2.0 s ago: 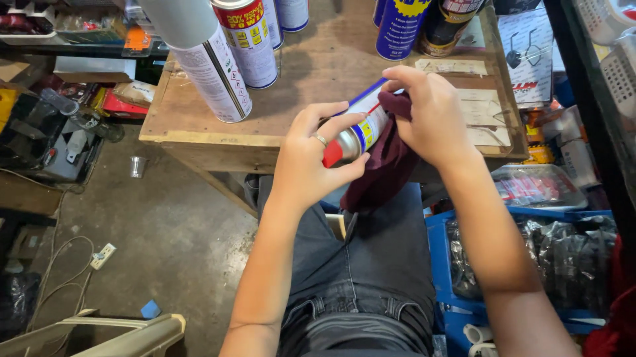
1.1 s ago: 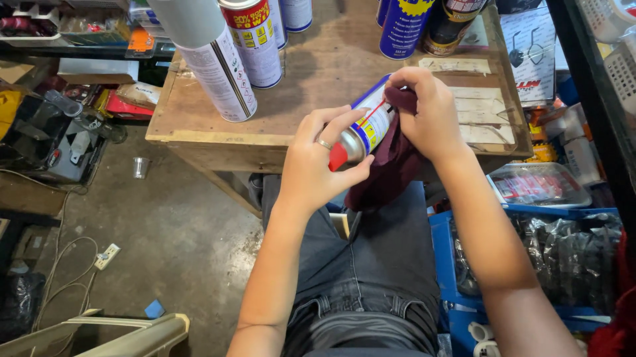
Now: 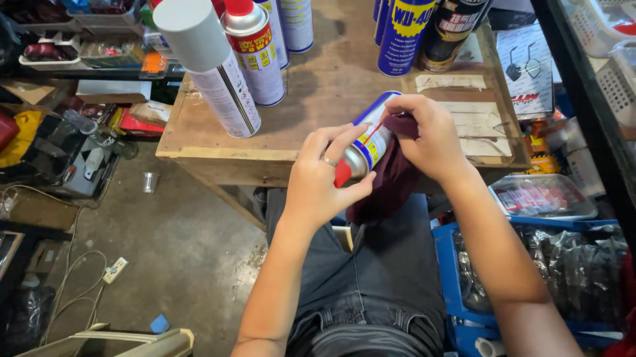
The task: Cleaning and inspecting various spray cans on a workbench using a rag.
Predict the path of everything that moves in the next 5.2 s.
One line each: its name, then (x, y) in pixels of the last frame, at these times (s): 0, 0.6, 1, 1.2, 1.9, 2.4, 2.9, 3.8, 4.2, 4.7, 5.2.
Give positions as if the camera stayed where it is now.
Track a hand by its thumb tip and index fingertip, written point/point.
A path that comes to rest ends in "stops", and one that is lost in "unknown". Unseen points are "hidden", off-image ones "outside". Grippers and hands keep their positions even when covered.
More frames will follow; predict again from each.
blue WD-40 spray can: (373, 136) (372, 136) (372, 138) (372, 140) (377, 128) (375, 122) (371, 105) (365, 116) (363, 113) stops
left hand: (370, 174)/(365, 127) (370, 175)/(368, 131) (370, 177)/(368, 136) (369, 178)/(369, 137) (371, 180)/(353, 122) (375, 108)/(377, 76) (362, 105)/(336, 50) (352, 112)/(340, 62) (351, 109)/(338, 64) (356, 101)/(338, 66) (356, 101)/(342, 66)
right hand: (392, 117)/(391, 106) (392, 115)/(387, 106) (389, 114)/(390, 104) (390, 112)/(390, 101) (399, 121)/(399, 110) (395, 126)/(401, 97) (389, 108)/(399, 70) (374, 106)/(369, 97) (374, 103)/(379, 83) (361, 104)/(370, 84) (361, 101)/(384, 67)

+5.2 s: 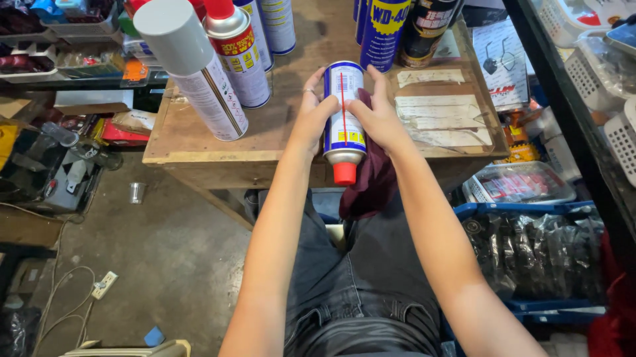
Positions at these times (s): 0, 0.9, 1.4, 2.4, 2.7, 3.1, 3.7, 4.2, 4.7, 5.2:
left hand: (339, 103)/(323, 69) (340, 105)/(333, 72) (340, 96)/(328, 71) (336, 104)/(328, 72) (335, 102)/(328, 74) (346, 105)/(331, 73) (336, 107)/(330, 77) (349, 103)/(329, 78) (320, 92)/(323, 79) (338, 112)/(313, 79)
right hand: (344, 103)/(364, 69) (352, 101)/(366, 74) (354, 104)/(360, 72) (358, 109)/(360, 73) (358, 111)/(360, 75) (361, 110)/(357, 81) (364, 109)/(359, 78) (360, 108)/(361, 80) (371, 94)/(366, 77) (390, 88)/(377, 79)

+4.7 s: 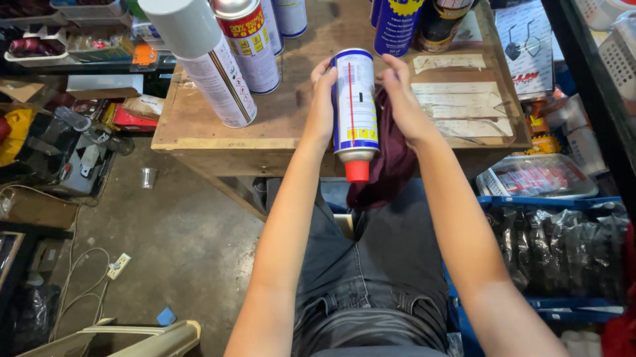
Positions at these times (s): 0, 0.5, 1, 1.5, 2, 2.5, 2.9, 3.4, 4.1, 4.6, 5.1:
maroon rag: (392, 157) (394, 150) (393, 152) (387, 155) (379, 185) (386, 159) (385, 167) (384, 167) (386, 167) (383, 168) (381, 173)
left hand: (332, 72)/(335, 58) (351, 94)/(325, 58) (348, 96)/(326, 60) (339, 82)/(332, 58) (342, 76)/(332, 55) (341, 78)/(332, 55) (338, 76)/(329, 54) (347, 93)/(328, 53) (355, 80)/(328, 58) (347, 82)/(328, 55) (349, 80)/(328, 54)
right hand: (387, 74)/(382, 56) (408, 68)/(394, 58) (410, 70)/(397, 60) (408, 17)/outside (356, 106)/(366, 55) (337, 49)/(353, 10) (399, 93)/(369, 60) (371, 93)/(367, 59) (362, 86)/(362, 66) (370, 89)/(375, 57) (381, 78)/(383, 67)

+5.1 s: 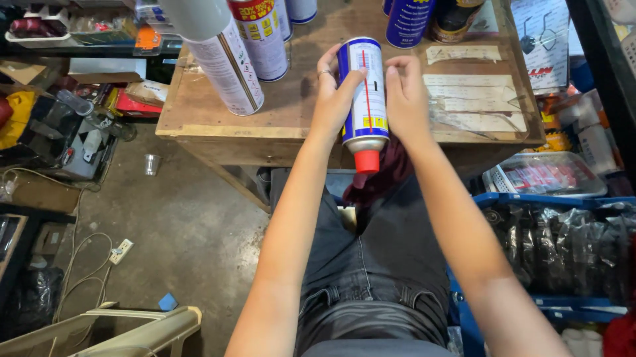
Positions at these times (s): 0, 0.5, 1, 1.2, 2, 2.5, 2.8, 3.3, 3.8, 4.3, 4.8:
blue WD-40 spray can: (364, 94) (358, 108) (355, 101) (346, 99) (349, 91) (360, 97) (352, 93) (347, 89) (346, 78) (345, 69) (346, 73)
maroon rag: (390, 169) (383, 142) (384, 157) (381, 141) (378, 134) (390, 141) (382, 156) (379, 143) (362, 152) (372, 142) (368, 144)
left hand: (360, 72)/(338, 45) (342, 69)/(334, 51) (351, 76)/(334, 50) (343, 80)/(320, 48) (341, 68)/(348, 66) (344, 68)/(366, 84) (349, 69)/(360, 77) (331, 56)/(353, 75) (318, 55)/(345, 49) (338, 65)/(347, 63) (325, 64)/(348, 69)
right hand: (393, 71)/(395, 59) (333, 5)/outside (395, 65)/(400, 27) (403, 31)/(396, 3) (390, 8)/outside (409, 9)/outside (394, 28)/outside outside (391, 42)/outside (411, 27)/(405, 6) outside

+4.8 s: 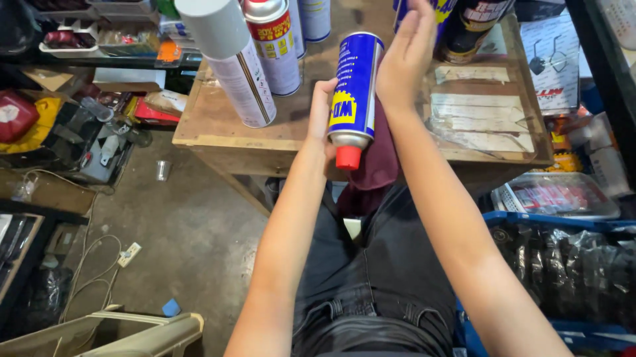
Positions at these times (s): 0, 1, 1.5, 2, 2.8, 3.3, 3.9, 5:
blue WD-40 spray can: (355, 89) (360, 86) (354, 71) (441, 47) (486, 43) (454, 48) (436, 48) (428, 46)
maroon rag: (374, 159) (365, 160) (366, 152) (362, 142) (367, 141) (365, 144) (366, 143) (366, 151)
left hand: (335, 80)/(357, 85) (357, 92)/(340, 85) (344, 80)/(353, 84) (372, 96)/(380, 85) (366, 90)/(375, 77) (364, 91)/(375, 81) (365, 92)/(375, 81) (352, 96)/(356, 81)
right hand: (417, 17)/outside (395, 125)/(452, 119) (375, 89)/(417, 67) (445, 25)/outside (466, 66)/(516, 29) (444, 70)/(490, 30) (417, 84)/(453, 49) (373, 125)/(368, 101)

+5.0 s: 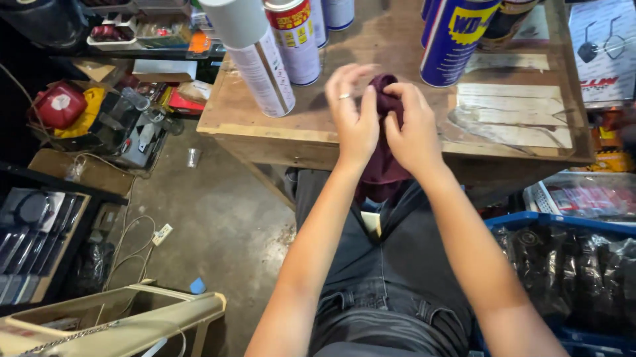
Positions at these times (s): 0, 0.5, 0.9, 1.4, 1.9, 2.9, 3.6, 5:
maroon rag: (383, 144) (384, 142) (383, 141) (385, 141) (384, 141) (387, 149) (423, 168) (409, 163)
WD-40 spray can with red band: (295, 40) (295, 40) (293, 38) (304, 36) (321, 34) (368, 85) (389, 100) (361, 77)
red spray can cap: hidden hidden hidden hidden hidden (381, 27) (436, 89) (410, 98)
left hand: (369, 88)/(373, 73) (353, 73)/(329, 34) (362, 83)/(340, 45) (350, 79)/(311, 57) (338, 79)/(296, 57) (394, 118)/(358, 70) (389, 123)/(366, 76) (371, 112)/(333, 66)
right hand: (390, 118)/(385, 93) (402, 110)/(404, 87) (401, 110)/(403, 87) (401, 109)/(404, 87) (400, 108)/(403, 86) (410, 104)/(418, 79) (409, 103)/(445, 61) (405, 103)/(425, 52)

